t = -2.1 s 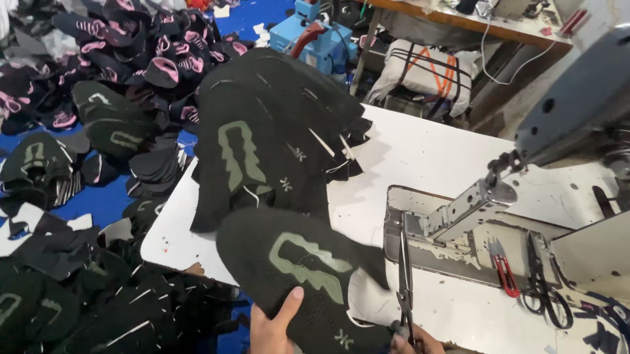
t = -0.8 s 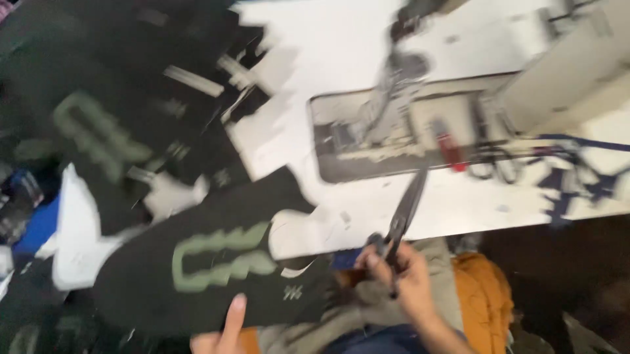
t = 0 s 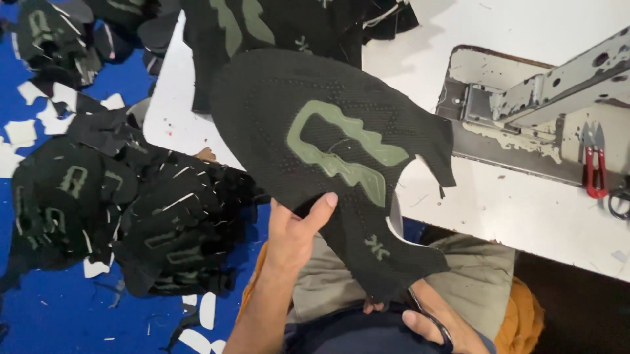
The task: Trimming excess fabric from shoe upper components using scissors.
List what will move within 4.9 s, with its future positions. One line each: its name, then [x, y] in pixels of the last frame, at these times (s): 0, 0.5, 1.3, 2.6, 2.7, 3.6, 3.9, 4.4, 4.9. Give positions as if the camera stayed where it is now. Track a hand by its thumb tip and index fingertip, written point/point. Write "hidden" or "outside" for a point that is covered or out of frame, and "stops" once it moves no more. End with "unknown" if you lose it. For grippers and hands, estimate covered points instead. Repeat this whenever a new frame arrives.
large black-handled scissors: [399, 231] [399, 225] [410, 229] [396, 246] [397, 246] [398, 245] [403, 243] [418, 230] [406, 233]
black shoe upper with green trim: [345, 152] [342, 153] [361, 179] [366, 172] [367, 172] [382, 195] [389, 200] [401, 191] [393, 198]
left hand: [332, 199]/[329, 185] [335, 202]/[331, 189] [343, 215]/[341, 197] [341, 192]/[339, 168] [336, 180]/[323, 148] [350, 199]/[346, 164] [357, 209]/[353, 176] [364, 198]/[358, 168] [356, 190]/[352, 150]
right hand: [408, 313]/[377, 286] [390, 292]/[382, 290] [391, 288]/[393, 264] [392, 282]/[400, 289] [391, 283]/[397, 289] [393, 284]/[395, 284] [396, 280]/[400, 282] [391, 277]/[384, 247] [405, 278]/[403, 275]

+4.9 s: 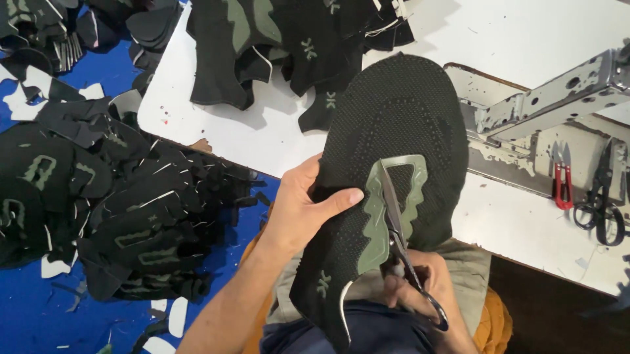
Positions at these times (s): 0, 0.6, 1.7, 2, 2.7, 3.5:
large black-handled scissors: [398, 241] [403, 238] [394, 230] [389, 182] [398, 198] [379, 205]
black shoe upper with green trim: [394, 205] [398, 210] [377, 215] [386, 202] [392, 218] [388, 208]
left hand: [359, 196]/[356, 156] [366, 202]/[361, 165] [337, 195]/[333, 156] [354, 219]/[349, 183] [352, 212]/[349, 178] [339, 217]/[333, 182]
right hand: [395, 285]/[393, 282] [381, 265]/[373, 251] [381, 272]/[378, 250] [387, 262]/[379, 238] [378, 287]/[368, 281] [364, 275]/[369, 275]

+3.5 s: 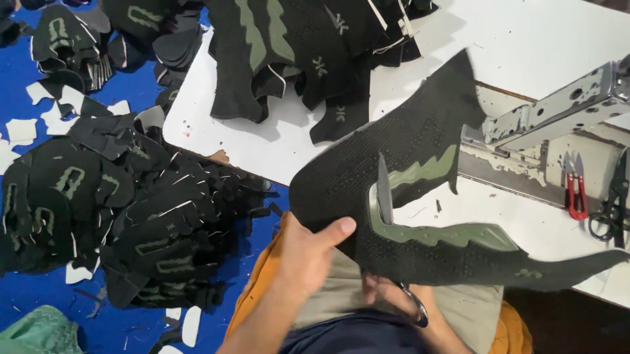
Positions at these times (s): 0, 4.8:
black shoe upper with green trim: [394, 211] [432, 220]
left hand: [346, 220]/[341, 187] [410, 213]/[414, 198]

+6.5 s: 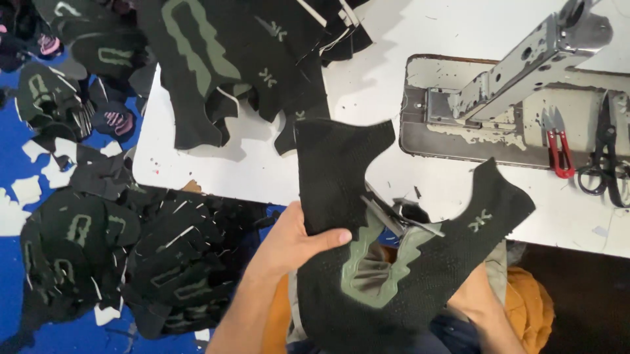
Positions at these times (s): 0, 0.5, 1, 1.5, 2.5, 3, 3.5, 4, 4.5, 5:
large black-handled scissors: [396, 220] [381, 211] [460, 194] [450, 214] [411, 290] [397, 220] [395, 213] [406, 215] [400, 249] [404, 248]
black shoe upper with green trim: [379, 261] [376, 254] [247, 193] hidden hidden hidden hidden hidden hidden hidden
black shoe upper with green trim: [202, 51] [202, 51] [202, 51] [202, 51] [300, 158] [336, 164] [329, 169] [349, 178] [366, 189] [368, 189]
left hand: [350, 237]/[351, 213] [344, 234]/[344, 203] [195, 215]/[173, 205] [112, 189]/[57, 195] [286, 204]/[271, 178] [321, 212]/[314, 197] [318, 216]/[307, 195] [333, 218]/[324, 191] [333, 222]/[336, 183] [333, 220]/[335, 188]
right hand: [415, 283]/[414, 249] [418, 259]/[415, 233] [451, 197]/[457, 202] unknown

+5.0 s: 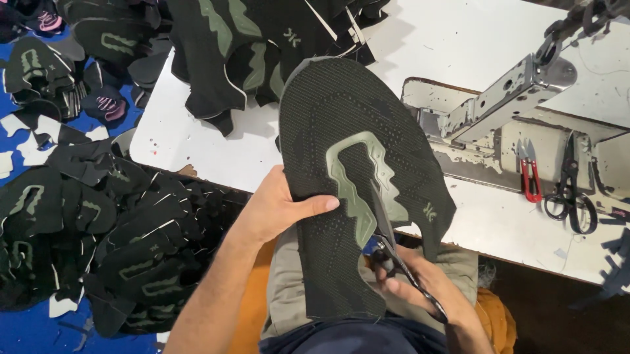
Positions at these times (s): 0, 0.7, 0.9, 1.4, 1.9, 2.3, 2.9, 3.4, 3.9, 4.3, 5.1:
large black-handled scissors: [388, 246] [370, 240] [369, 237] [379, 238] [391, 236] [389, 228] [383, 240] [384, 240] [387, 243] [392, 235] [387, 233]
black shoe upper with green trim: [364, 183] [374, 198] [372, 196] [378, 197] [390, 205] [386, 194] [378, 199] [383, 212] [383, 214] [389, 218] [383, 217]
left hand: [334, 202]/[337, 177] [340, 190]/[331, 158] [342, 194]/[336, 158] [344, 197]/[339, 165] [359, 208]/[358, 178] [354, 192]/[350, 163] [350, 187]/[340, 154] [353, 199]/[351, 165] [349, 207]/[347, 178] [358, 200]/[355, 165] [355, 197]/[352, 169]
right hand: [387, 282]/[376, 266] [377, 278]/[355, 275] [379, 282]/[359, 275] [380, 278]/[378, 276] [370, 275]/[367, 264] [375, 270]/[370, 257] [393, 283]/[369, 284] [381, 279]/[377, 281] [379, 281]/[380, 278] [376, 271]/[366, 255] [396, 279]/[369, 277]

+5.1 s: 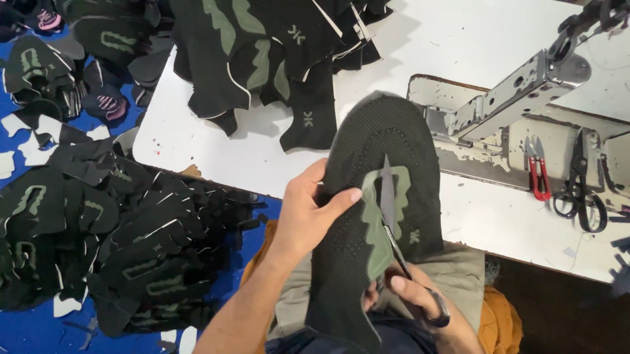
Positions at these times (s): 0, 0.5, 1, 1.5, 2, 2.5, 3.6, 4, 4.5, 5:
large black-handled scissors: [389, 231] [393, 234] [417, 219] [409, 202] [406, 191] [402, 193] [387, 204] [387, 206] [396, 203] [404, 203]
black shoe upper with green trim: [386, 214] [394, 227] [416, 231] [410, 220] [412, 207] [405, 202] [398, 206] [395, 205] [421, 182] [410, 167]
left hand: [358, 195]/[355, 166] [364, 203]/[365, 172] [374, 203]/[373, 176] [366, 203]/[367, 167] [365, 193]/[367, 163] [359, 213]/[357, 185] [348, 203]/[342, 182] [351, 206]/[342, 184] [360, 205]/[355, 185] [364, 200]/[362, 175]
right hand: [398, 277]/[371, 275] [388, 277]/[379, 257] [396, 258]/[385, 236] [392, 252]/[383, 239] [381, 273]/[372, 268] [375, 270]/[363, 268] [370, 279]/[367, 276] [377, 274]/[377, 257] [372, 264]/[373, 245] [377, 270]/[377, 252]

